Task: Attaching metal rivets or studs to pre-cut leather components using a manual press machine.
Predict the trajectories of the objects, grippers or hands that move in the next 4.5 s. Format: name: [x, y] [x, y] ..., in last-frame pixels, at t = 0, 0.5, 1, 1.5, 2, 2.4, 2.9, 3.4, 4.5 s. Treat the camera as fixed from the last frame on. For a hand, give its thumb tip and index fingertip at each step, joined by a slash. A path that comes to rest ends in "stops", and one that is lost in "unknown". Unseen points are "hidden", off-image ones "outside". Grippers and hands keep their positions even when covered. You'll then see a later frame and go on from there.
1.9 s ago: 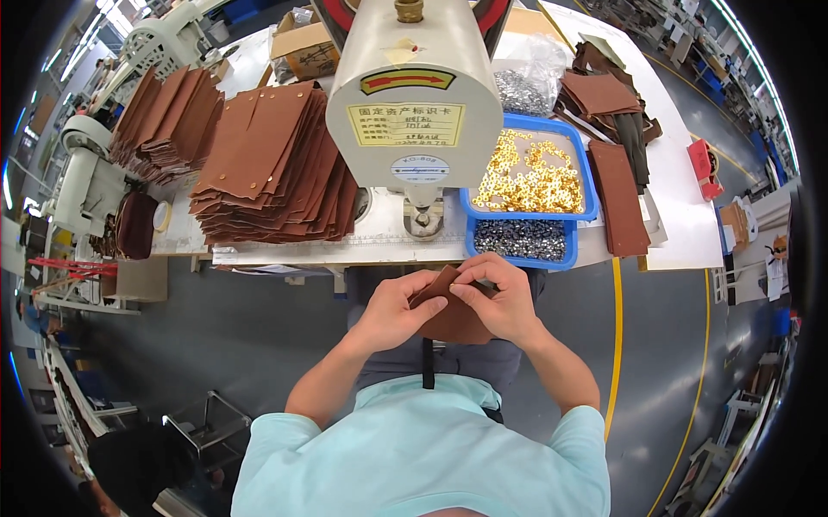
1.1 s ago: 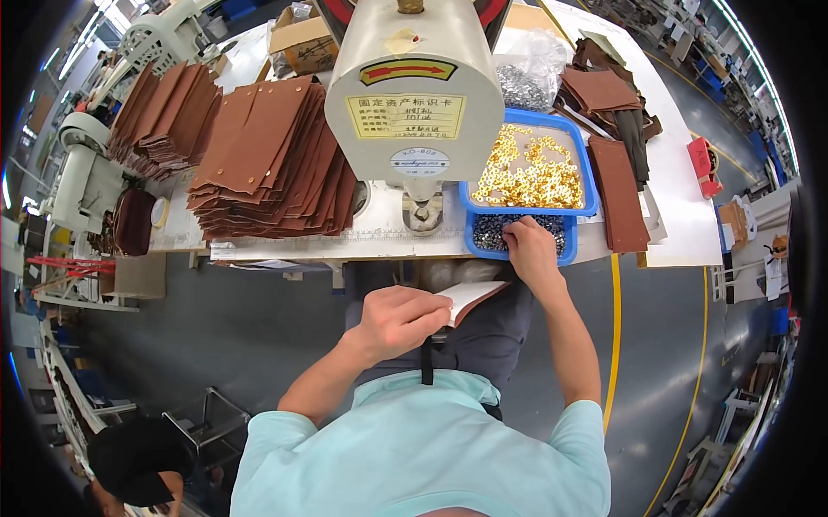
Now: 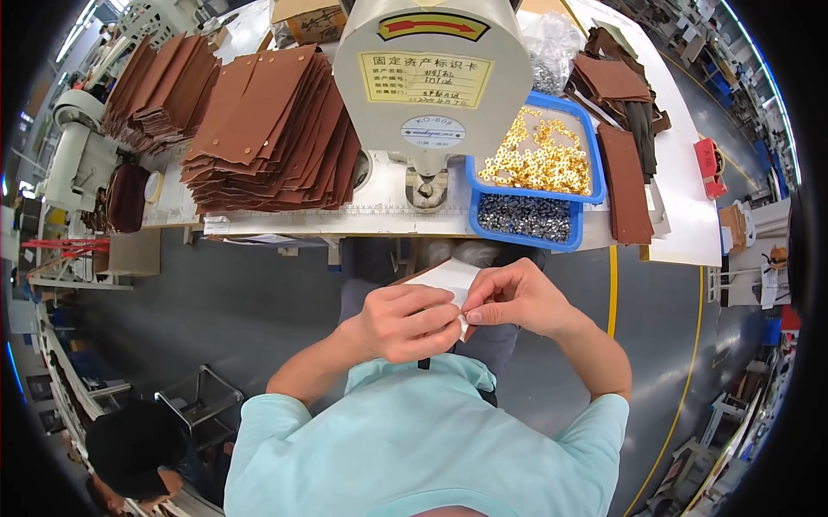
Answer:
brown leather panel: [446, 284] [442, 291] [454, 293] [454, 308] [463, 310] [460, 314] [467, 313] [454, 303] [424, 297]
left hand: [453, 318]/[450, 323] [451, 322]/[451, 327] [452, 315]/[448, 312] [448, 308]/[456, 299] [452, 316]/[459, 311] [452, 323]/[453, 318] [450, 318]/[454, 310] [465, 319]/[460, 286] [390, 271]/[387, 253]
right hand: [471, 319]/[466, 312] [472, 317]/[469, 314] [471, 316]/[462, 305] [461, 321]/[464, 297] [472, 313]/[468, 312] [470, 315]/[463, 313] [461, 333]/[462, 307] [460, 306]/[460, 296] [464, 313]/[462, 285]

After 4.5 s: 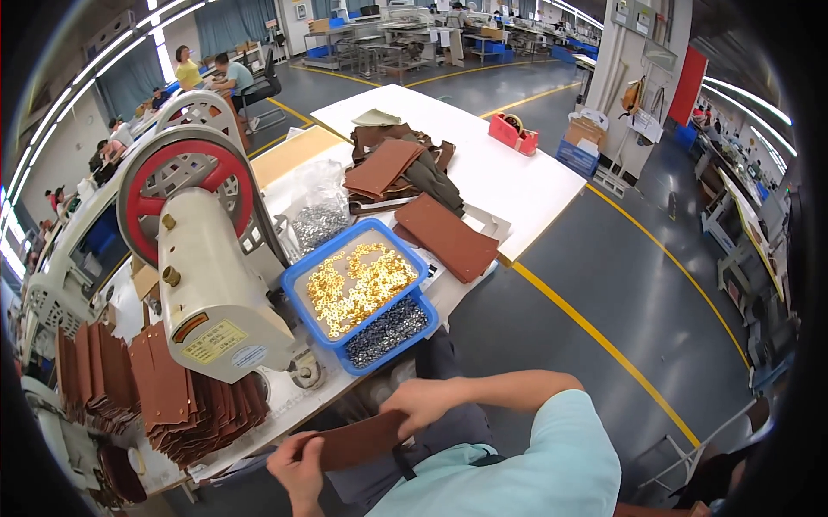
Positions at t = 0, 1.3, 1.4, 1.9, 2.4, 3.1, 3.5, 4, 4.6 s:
brown leather panel: [358, 441] [366, 412] [363, 412] [361, 413] [370, 416] [377, 417] [377, 425] [358, 425] [379, 432]
left hand: [321, 441]/[310, 431] [349, 413]/[343, 399] [346, 410]/[338, 394] [344, 400]/[341, 385] [359, 409]/[352, 389] [362, 418]/[349, 399] [361, 427]/[358, 416] [368, 438]/[365, 436] [375, 436]/[369, 431]
right hand: [396, 430]/[379, 414] [365, 283]/[362, 278] [366, 280]/[364, 275] [362, 387]/[356, 378] [363, 399]/[361, 391] [387, 332]/[383, 326] [395, 326]/[392, 322] [382, 408]/[373, 405] [385, 437]/[371, 425]

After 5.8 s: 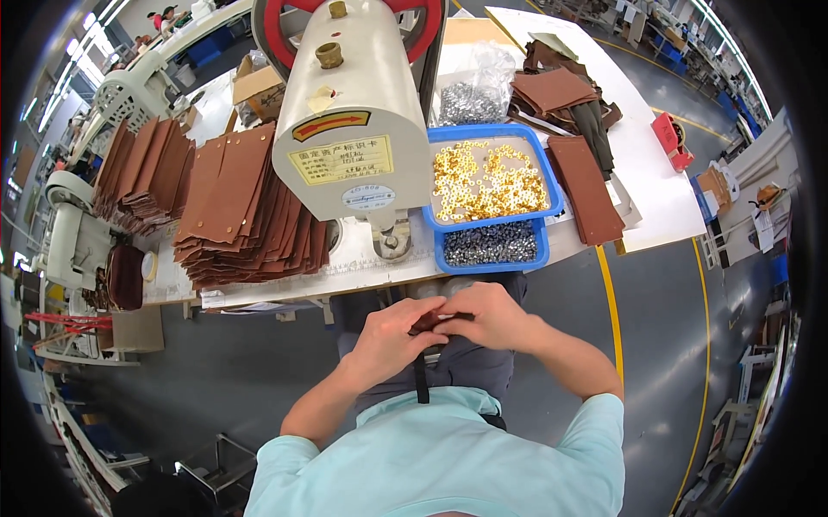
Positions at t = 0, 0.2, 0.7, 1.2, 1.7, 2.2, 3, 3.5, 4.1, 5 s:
brown leather panel: [437, 322] [424, 332] [422, 320] [425, 318] [425, 324] [441, 317] [444, 319] [426, 319] [436, 329] [458, 339]
left hand: [442, 336]/[443, 301] [429, 328]/[441, 301] [404, 321]/[405, 287] [408, 317]/[414, 274] [422, 318]/[426, 296] [425, 332]/[429, 325] [426, 338]/[429, 332] [434, 349]/[434, 345] [427, 347]/[426, 340] [438, 346]/[443, 335]
right hand: [445, 330]/[441, 316] [473, 222]/[474, 215] [486, 184]/[487, 179] [436, 295]/[434, 288] [439, 303]/[440, 285] [480, 252]/[476, 241] [481, 256]/[479, 251] [448, 338]/[446, 339] [445, 334]/[442, 331] [449, 350]/[448, 331]

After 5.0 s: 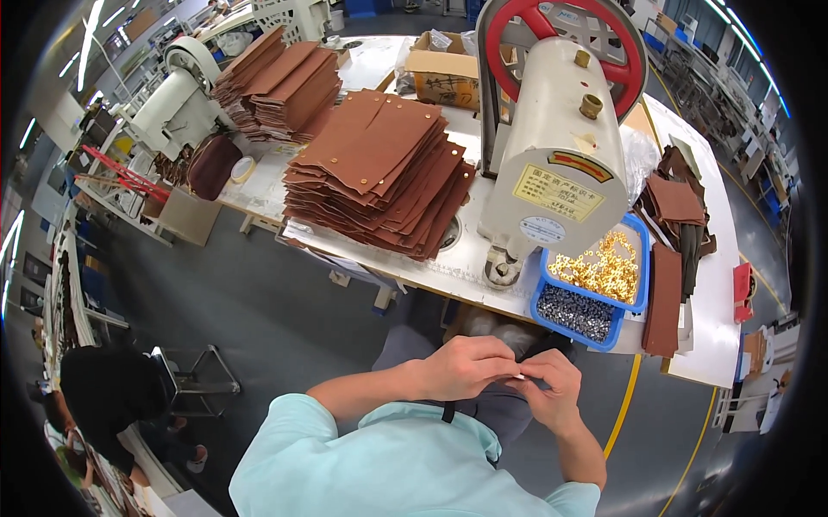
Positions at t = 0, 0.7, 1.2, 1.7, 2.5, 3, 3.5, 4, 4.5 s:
brown leather panel: [515, 379] [491, 359] [299, 100] [374, 141] [386, 144] stops
brown leather panel: [664, 300] [664, 300] [664, 300] [664, 300] [661, 293] [669, 325] [512, 362] [504, 353] [509, 348]
left hand: [504, 377]/[517, 369] [465, 362]/[475, 340] [268, 76]/[281, 76] [324, 118]/[322, 113] [449, 374]/[446, 370] [477, 351]/[482, 347] [498, 329]/[504, 323] [491, 318]/[501, 316] [501, 324]/[510, 315]
right hand: [506, 385]/[517, 368] [517, 368]/[526, 347] [492, 378]/[496, 357] [551, 376]/[555, 367] [646, 311]/[678, 301] [651, 348]/[658, 331] [588, 289]/[585, 277] [586, 271]/[585, 270] [557, 310]/[560, 305]

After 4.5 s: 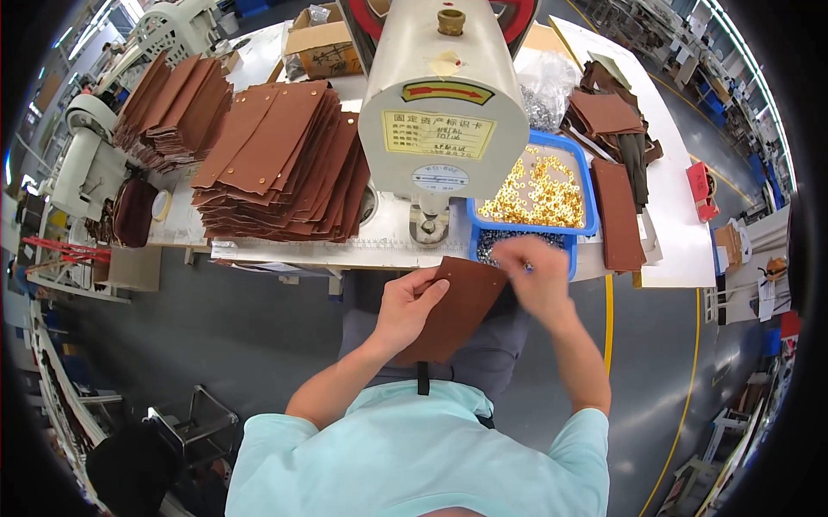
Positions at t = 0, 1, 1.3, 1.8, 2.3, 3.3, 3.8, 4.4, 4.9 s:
brown leather panel: [453, 310] [466, 318] [469, 315] [470, 330] [439, 312] [467, 339] [463, 338] [473, 313] [451, 310]
left hand: [444, 283]/[451, 271] [456, 306]/[459, 290] [455, 308]/[457, 290] [456, 335]/[466, 324] [451, 354]/[458, 348] [445, 340]/[452, 334] [454, 343]/[464, 320] [443, 315]/[462, 291] [421, 299]/[425, 272]
right hand: [500, 254]/[501, 248] [504, 258]/[504, 248] [511, 252]/[510, 246] [489, 301]/[486, 293] [472, 350]/[468, 342] [460, 350]/[459, 334] [465, 342]/[461, 331] [531, 200]/[532, 189] [535, 175]/[535, 171]

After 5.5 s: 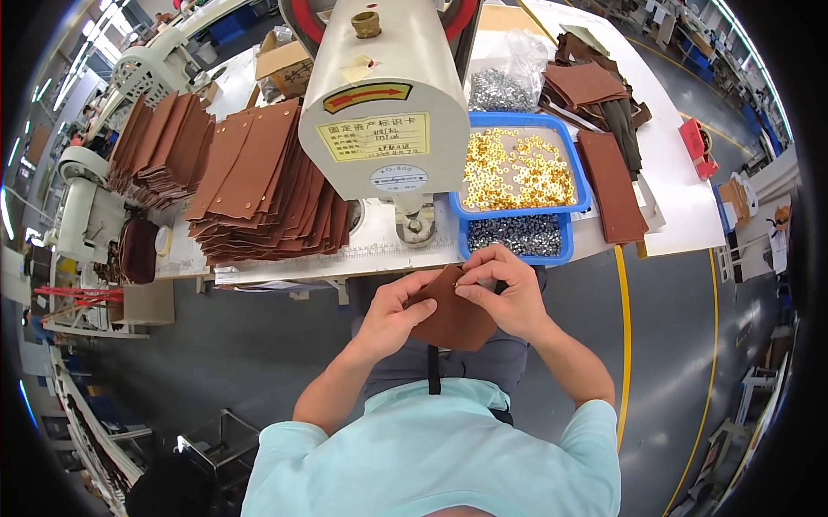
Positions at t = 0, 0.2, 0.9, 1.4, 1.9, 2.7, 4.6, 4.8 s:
brown leather panel: [453, 313] [449, 320] [457, 313] [460, 313] [440, 306] [447, 320] [435, 321] [440, 320]
left hand: [434, 303]/[448, 274] [440, 313]/[449, 286] [446, 319]/[449, 306] [435, 323]/[445, 314] [439, 337]/[442, 336] [436, 328]/[439, 326] [426, 306]/[428, 296] [425, 295]/[429, 280]
right hand: [461, 291]/[463, 283] [454, 303]/[458, 294] [492, 241]/[487, 233] [505, 238]/[500, 232] [460, 326]/[456, 326] [454, 329]/[452, 318] [514, 163]/[512, 157] [514, 165]/[513, 161]

